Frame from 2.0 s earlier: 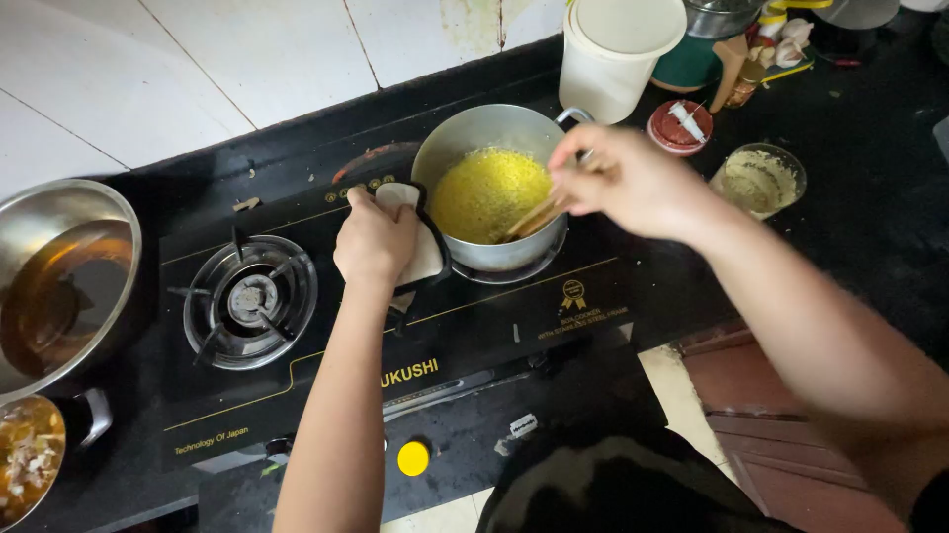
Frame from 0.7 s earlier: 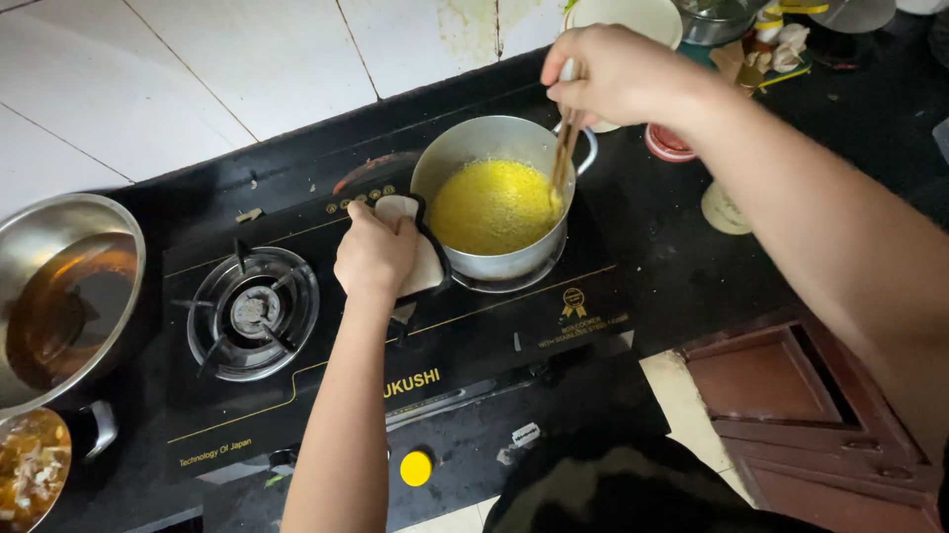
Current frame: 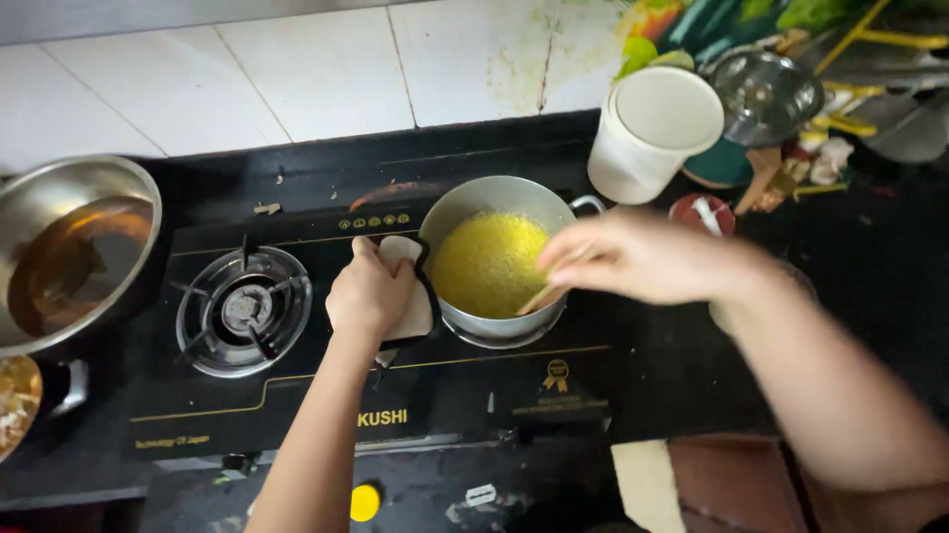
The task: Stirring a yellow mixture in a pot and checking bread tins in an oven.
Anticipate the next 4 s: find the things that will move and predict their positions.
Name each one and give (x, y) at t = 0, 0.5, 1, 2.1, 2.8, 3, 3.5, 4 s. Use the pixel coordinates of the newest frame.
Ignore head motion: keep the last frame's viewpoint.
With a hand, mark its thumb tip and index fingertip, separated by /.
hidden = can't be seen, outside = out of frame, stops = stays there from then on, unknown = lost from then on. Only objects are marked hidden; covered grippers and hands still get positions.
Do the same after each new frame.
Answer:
wooden chopsticks: (555, 286) (483, 294) (469, 251) (530, 287) (549, 293) (533, 272) (569, 273) (502, 285)
right hand: (563, 276)/(540, 264) (505, 299)/(492, 286) (493, 257)/(485, 245) (537, 277)/(528, 260) (554, 264)/(548, 252) (562, 244)/(548, 232) (598, 239)/(582, 223) (525, 266)/(514, 252)

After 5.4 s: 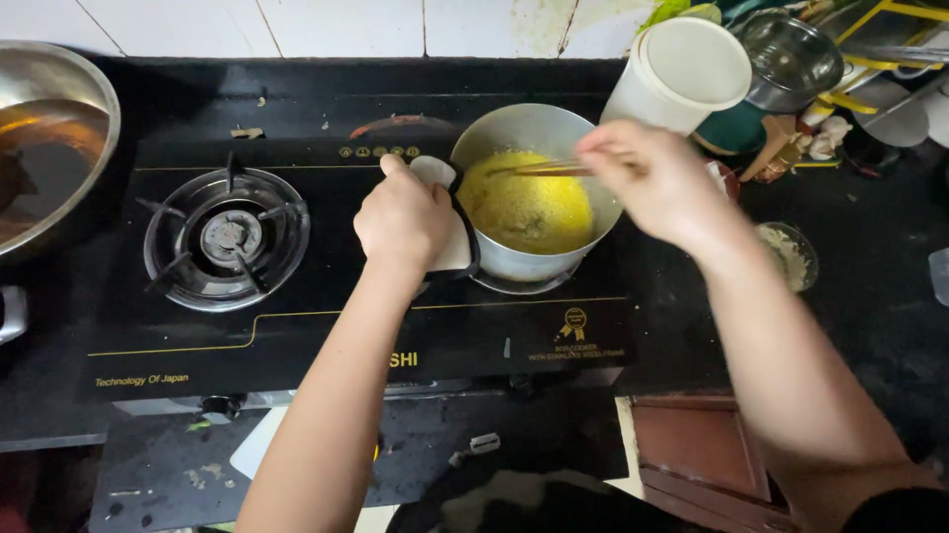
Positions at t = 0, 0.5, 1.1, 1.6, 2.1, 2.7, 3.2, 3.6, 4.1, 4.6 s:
wooden chopsticks: (560, 169) (575, 221) (612, 221) (627, 194) (589, 192) (559, 211) (581, 228) (618, 212) (635, 197) (640, 181)
right hand: (589, 158)/(582, 141) (598, 199)/(581, 178) (638, 205)/(631, 180) (652, 186)/(652, 189) (597, 201)/(602, 199) (575, 231)/(572, 227) (612, 246)/(600, 243) (652, 220)/(649, 220) (674, 185)/(655, 183) (669, 150)/(672, 150)

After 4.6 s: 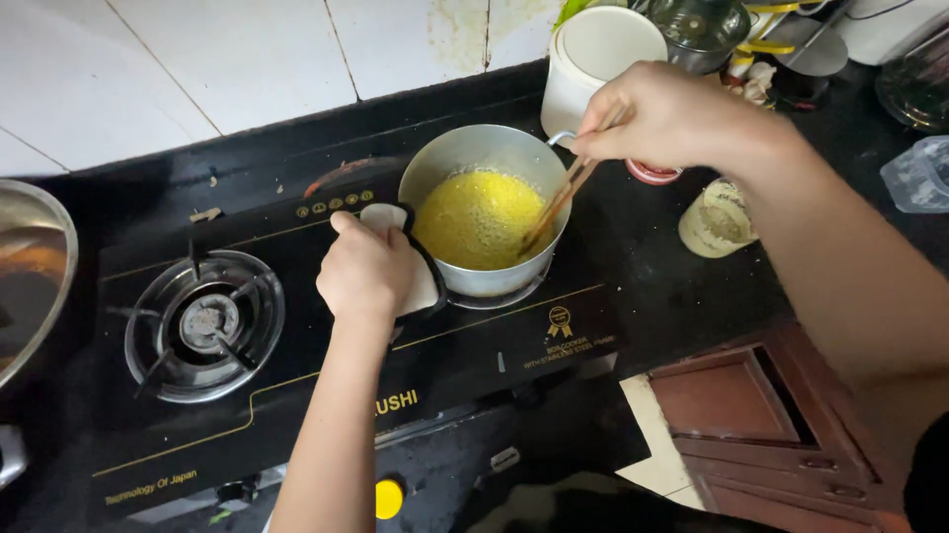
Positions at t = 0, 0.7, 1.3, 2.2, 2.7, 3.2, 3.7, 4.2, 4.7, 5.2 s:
wooden chopsticks: (569, 182) (560, 125) (566, 130) (552, 181) (516, 159) (491, 188) (525, 197) (487, 260) (487, 273) (522, 244)
right hand: (586, 149)/(591, 146) (553, 104)/(559, 104) (566, 115)/(563, 118) (562, 164)/(559, 174) (535, 156)/(521, 159) (512, 185)/(502, 191) (550, 219)/(536, 222) (525, 256)/(507, 253) (523, 266)/(504, 255) (553, 232)/(569, 217)

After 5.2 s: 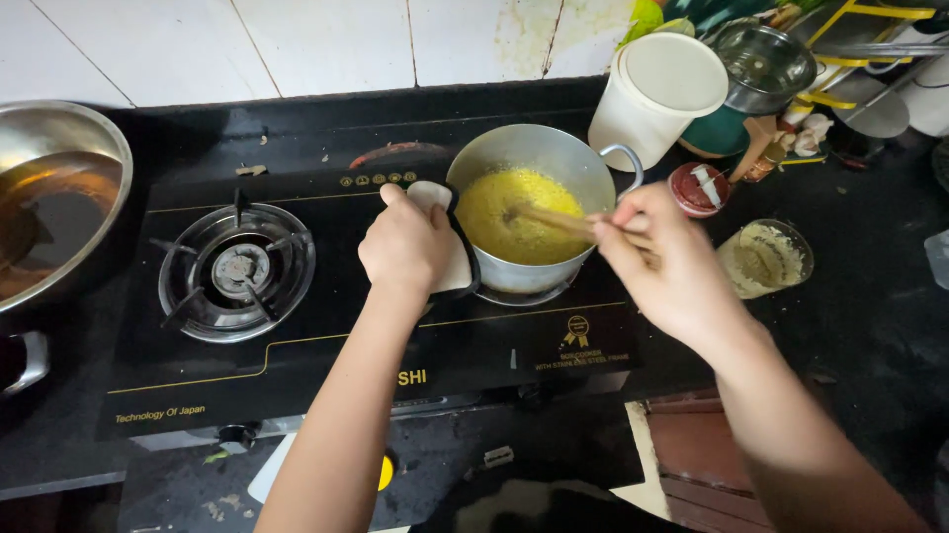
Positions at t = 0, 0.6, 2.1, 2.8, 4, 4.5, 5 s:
wooden chopsticks: (578, 225) (724, 282) (637, 479) (637, 479) hidden hidden hidden
beige pot holder with black trim: (451, 243) (402, 322) (371, 386) (371, 386) outside hidden hidden
left hand: (436, 212)/(402, 212) (389, 288)/(346, 299) outside outside outside unknown
right hand: (598, 229)/(617, 218) (749, 286)/(740, 264) outside outside outside unknown

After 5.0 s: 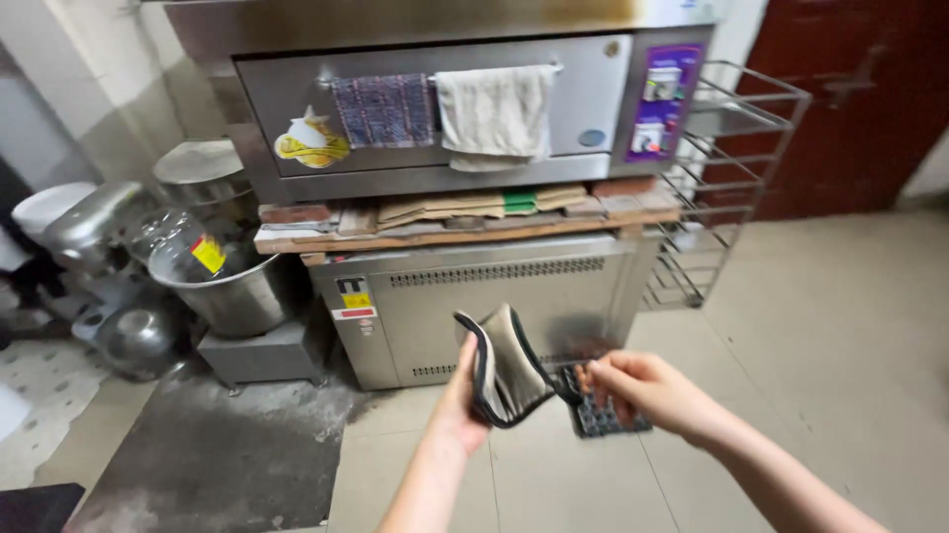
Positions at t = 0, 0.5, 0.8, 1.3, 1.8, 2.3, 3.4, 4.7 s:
beige pot holder with black trim: (507, 366) (384, 181) (347, 142) (328, 128) (374, 46) (398, 52) (423, 197) (374, 169)
blue striped knitted cloth: (384, 111) (384, 111) (380, 115) (348, 114) (362, 204) stops
steel oven door: (437, 116) (437, 116) (437, 116) (437, 116) (437, 116) (429, 117) (425, 171) (599, 129)
baking tray of lidded bread tins: hidden hidden hidden hidden hidden hidden (406, 63) (422, 73)
left hand: (472, 334)/(506, 350) (356, 188)/(380, 200) (331, 164)/(350, 163) (313, 153)/(332, 151) (389, 73)/(410, 89) (407, 58)/(412, 93) (420, 211)/(425, 216) (349, 183)/(370, 187)
right hand: (596, 367)/(590, 394) (446, 151)/(436, 140) (379, 85)/(374, 69) (305, 84)/(311, 57) outside outside (464, 118)/(458, 127) (485, 115)/(477, 117)

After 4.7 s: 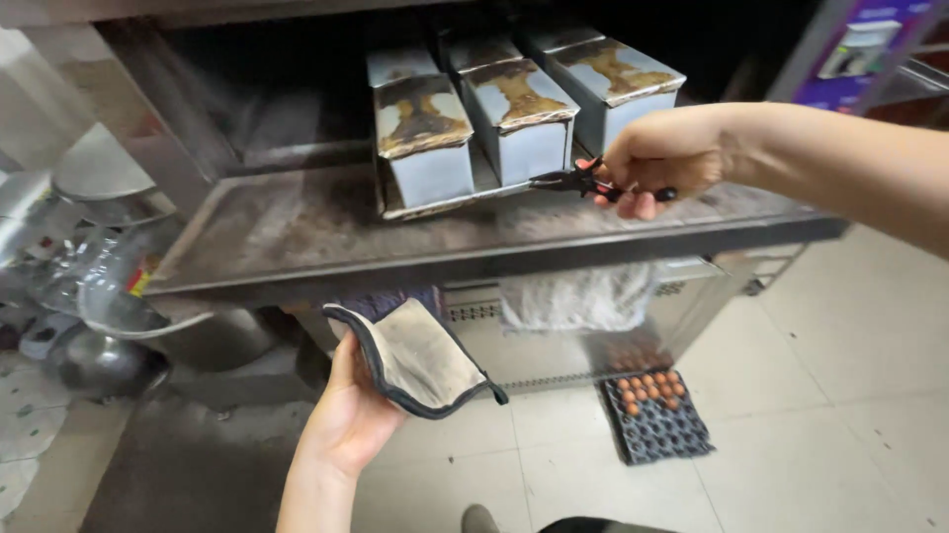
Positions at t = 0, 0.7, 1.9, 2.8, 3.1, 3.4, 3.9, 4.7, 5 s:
beige pot holder with black trim: (411, 357) (463, 311) (418, 422) (281, 416) (296, 430) (422, 463) (724, 362) outside (354, 532)
black and red pliers: (596, 182) outside (825, 177) (890, 315) (844, 305) (777, 208) (881, 262) outside outside
baking tray of lidded bread tins: (504, 111) (633, 258) (530, 215) (448, 208) (519, 230) (503, 220) (507, 230) (454, 269) (454, 269)
left hand: (353, 331)/(392, 324) (446, 283)/(481, 287) (371, 454)/(384, 438) (238, 404)/(241, 393) (256, 423)/(262, 413) (383, 467)/(400, 458) (699, 363)/(673, 347) (295, 531)/(308, 516) (310, 514)/(335, 497)
right hand: (623, 185)/(602, 185) outside (847, 183)/(816, 198) (942, 333)/(935, 347) (867, 320)/(851, 329) (791, 215)/(771, 216) (913, 296)/(867, 295) outside outside

